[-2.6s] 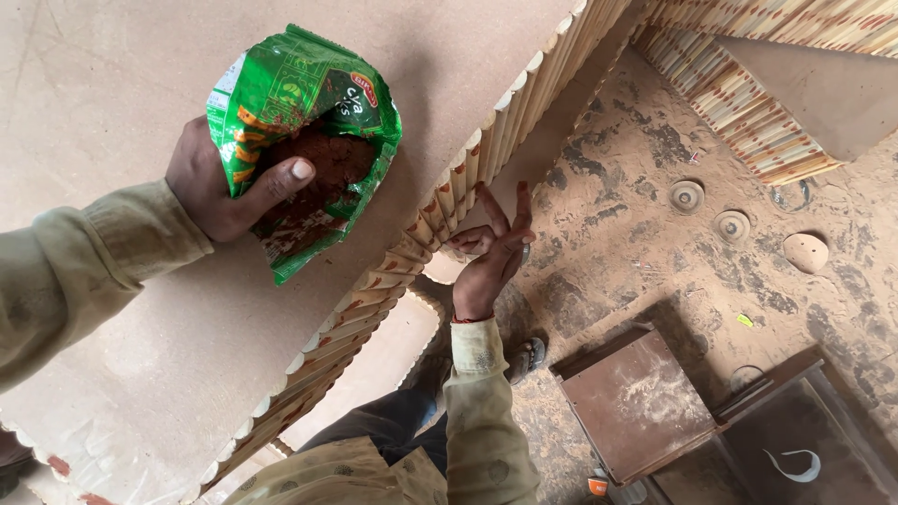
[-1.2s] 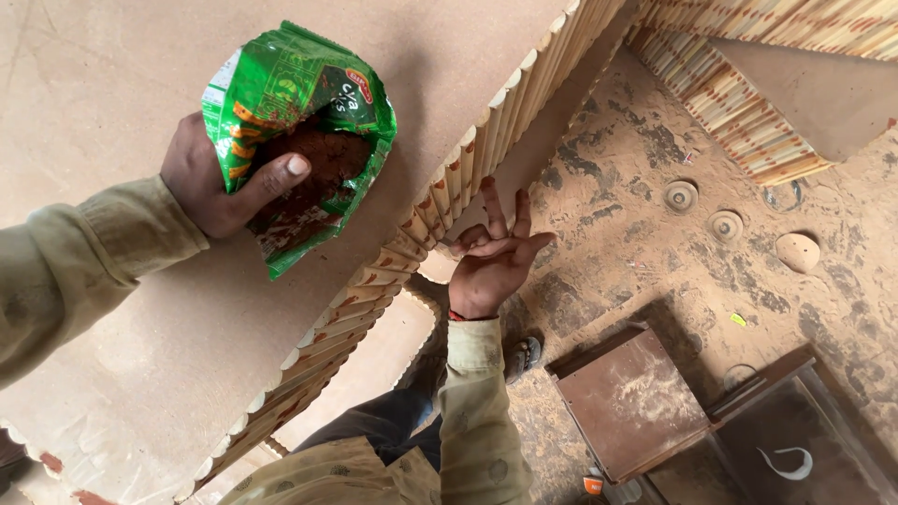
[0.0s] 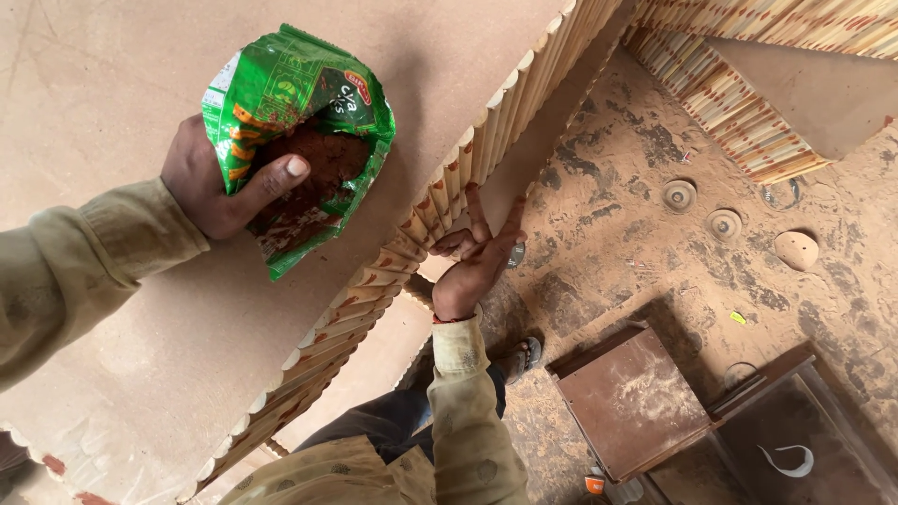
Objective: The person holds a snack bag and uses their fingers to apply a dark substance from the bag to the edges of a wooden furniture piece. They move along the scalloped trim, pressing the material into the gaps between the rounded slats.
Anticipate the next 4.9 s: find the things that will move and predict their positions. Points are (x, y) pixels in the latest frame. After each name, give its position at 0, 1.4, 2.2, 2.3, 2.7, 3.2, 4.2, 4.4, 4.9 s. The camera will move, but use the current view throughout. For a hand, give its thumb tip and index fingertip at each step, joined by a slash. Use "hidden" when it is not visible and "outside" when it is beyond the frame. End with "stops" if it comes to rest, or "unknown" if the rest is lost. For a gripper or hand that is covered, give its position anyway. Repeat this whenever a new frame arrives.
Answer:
green snack bag: (299, 143) (294, 143) (289, 145) (292, 149) (290, 142) (306, 156) (299, 89) (305, 84) (311, 78)
left hand: (304, 167)/(305, 123) (300, 166)/(304, 128) (294, 170)/(299, 131) (295, 171)/(300, 132) (287, 162)/(294, 125) (278, 134)/(290, 117) (231, 59)/(242, 14) (249, 64)/(263, 33) (233, 37)/(260, 25)
right hand: (525, 242)/(522, 196) (506, 232)/(505, 202) (537, 232)/(524, 197) (530, 229)/(520, 198) (560, 241)/(531, 206) (585, 263)/(560, 205) (305, 174)/(303, 81) (302, 183)/(309, 91) (598, 120)/(531, 79)

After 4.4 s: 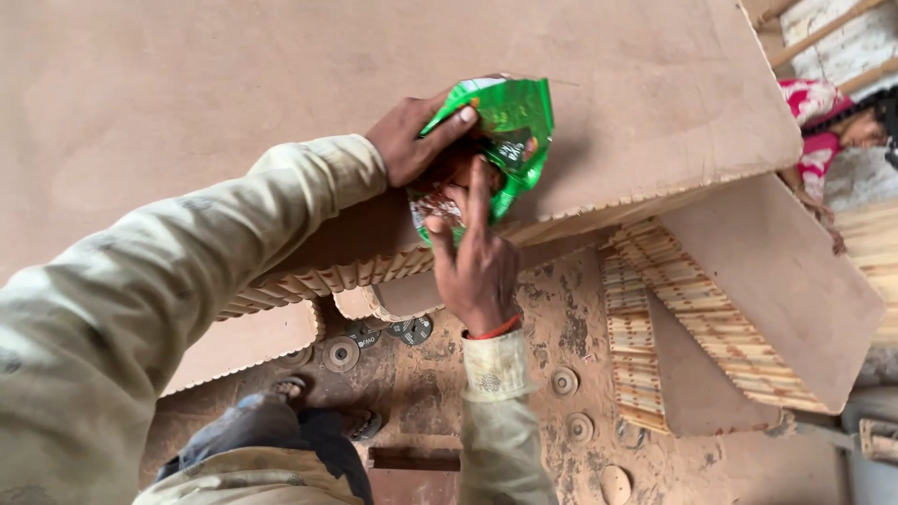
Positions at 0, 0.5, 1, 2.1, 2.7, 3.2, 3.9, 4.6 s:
green snack bag: (484, 151) (493, 154) (502, 149) (511, 159) stops
left hand: (469, 115)/(484, 99) (480, 99)/(490, 96) (481, 121)/(477, 109) (484, 180)/(503, 134) (483, 178)/(503, 133) (484, 177)/(502, 130) (484, 183)/(501, 136) (482, 184)/(499, 138)
right hand: (440, 217)/(485, 160) (631, 327)/(612, 269) (528, 349)/(502, 316) (511, 322)/(486, 289) (515, 326)/(488, 294) (501, 323)/(475, 292) (515, 347)/(495, 296) (524, 337)/(508, 290)

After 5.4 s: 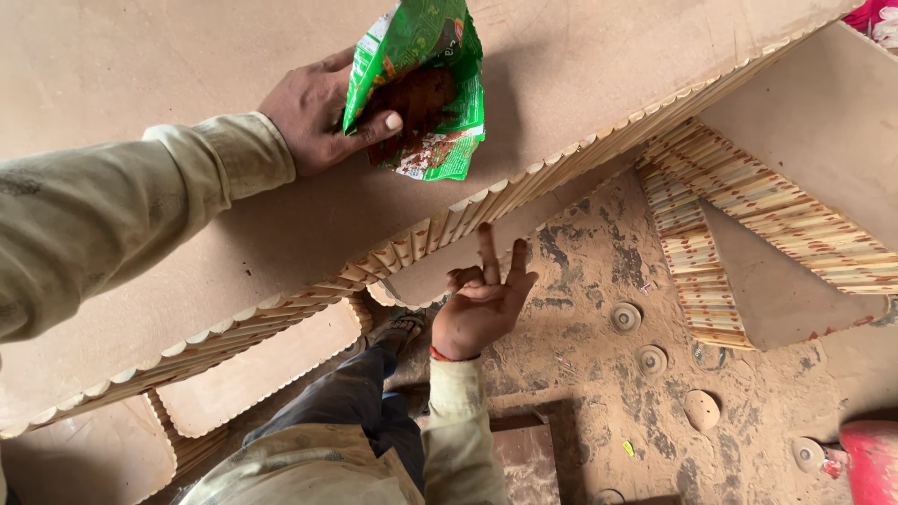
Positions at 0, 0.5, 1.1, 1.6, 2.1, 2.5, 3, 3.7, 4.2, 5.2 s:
left hand: (396, 124)/(405, 67) (397, 126)/(407, 67) (398, 129)/(409, 74) (397, 129)/(405, 75) (394, 135)/(403, 81) (393, 135)/(402, 79) (391, 133)/(404, 74) (391, 135)/(403, 78) (391, 135)/(402, 77) (368, 129)/(386, 95)
right hand: (535, 280)/(519, 233) (532, 276)/(529, 232) (544, 268)/(533, 225) (546, 254)/(535, 217) (561, 251)/(553, 220) (567, 262)/(559, 231) (569, 261)/(563, 224) (588, 250)/(583, 213) (601, 246)/(591, 206) (382, 154)/(403, 118)

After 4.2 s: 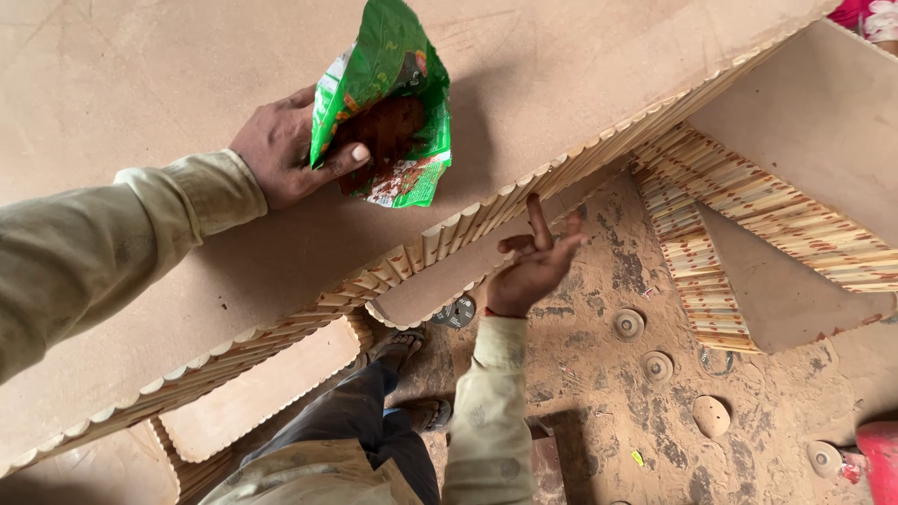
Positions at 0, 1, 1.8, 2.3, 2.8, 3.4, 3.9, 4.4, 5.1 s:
green snack bag: (383, 112) (377, 105) (378, 112) (377, 109) (368, 107) (359, 105) (350, 104) (347, 106) (335, 107)
left hand: (362, 154)/(371, 95) (341, 149)/(357, 113) (348, 142)/(363, 106) (345, 145)/(358, 110) (336, 147)/(350, 112) (330, 148)/(342, 113) (322, 146)/(332, 116) (319, 149)/(330, 122) (309, 151)/(317, 126)
right hand: (588, 246)/(578, 206) (352, 174)/(373, 136) (552, 245)/(560, 215) (539, 234)/(562, 200) (555, 229)/(584, 197) (569, 221)/(595, 192) (577, 214)/(609, 187) (570, 206)/(606, 180) (584, 199)/(626, 178)

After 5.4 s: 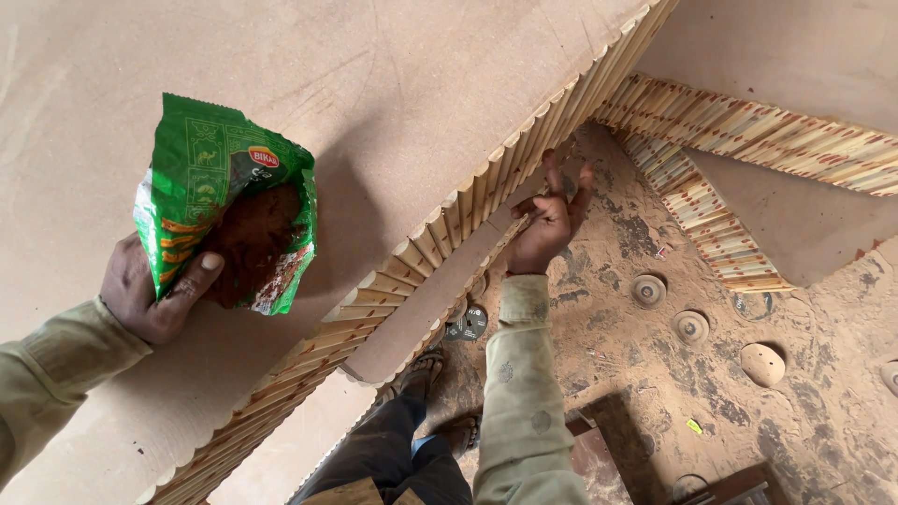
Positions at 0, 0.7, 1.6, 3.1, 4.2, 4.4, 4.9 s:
left hand: (215, 261)/(217, 230) (213, 264)/(215, 235) (219, 266)/(221, 235) (221, 259)/(222, 231) (217, 269)/(217, 242) (218, 269)/(219, 242) (221, 272)/(223, 249)
right hand: (545, 200)/(590, 165) (559, 191)/(603, 155) (555, 195)/(599, 163) (589, 200)/(603, 169) (623, 176)/(653, 138) (647, 187)/(641, 142) (636, 195)/(624, 149)

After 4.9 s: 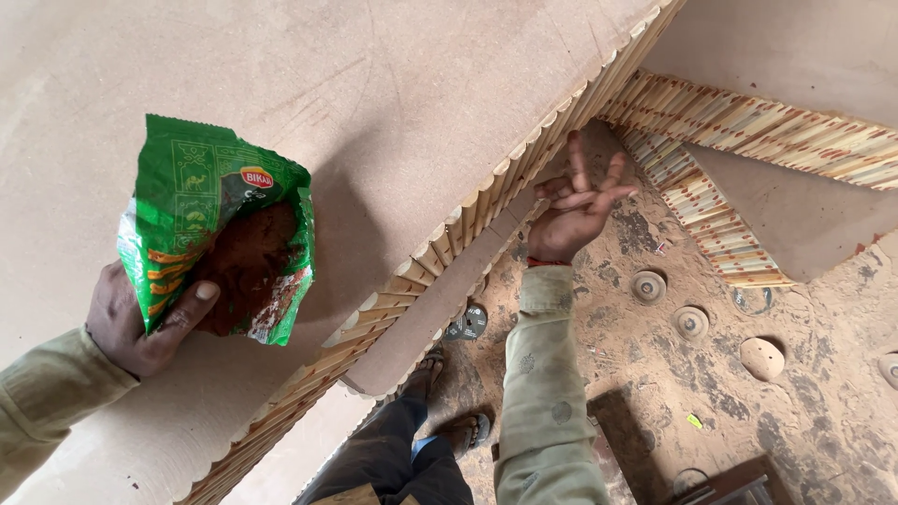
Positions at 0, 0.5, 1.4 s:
green snack bag: (217, 230) (226, 232) (274, 242)
left hand: (210, 286)/(211, 262) (217, 287)/(216, 254) (233, 278)/(253, 227)
right hand: (633, 195)/(619, 149) (654, 201)/(619, 161) (358, 344)/(333, 274)

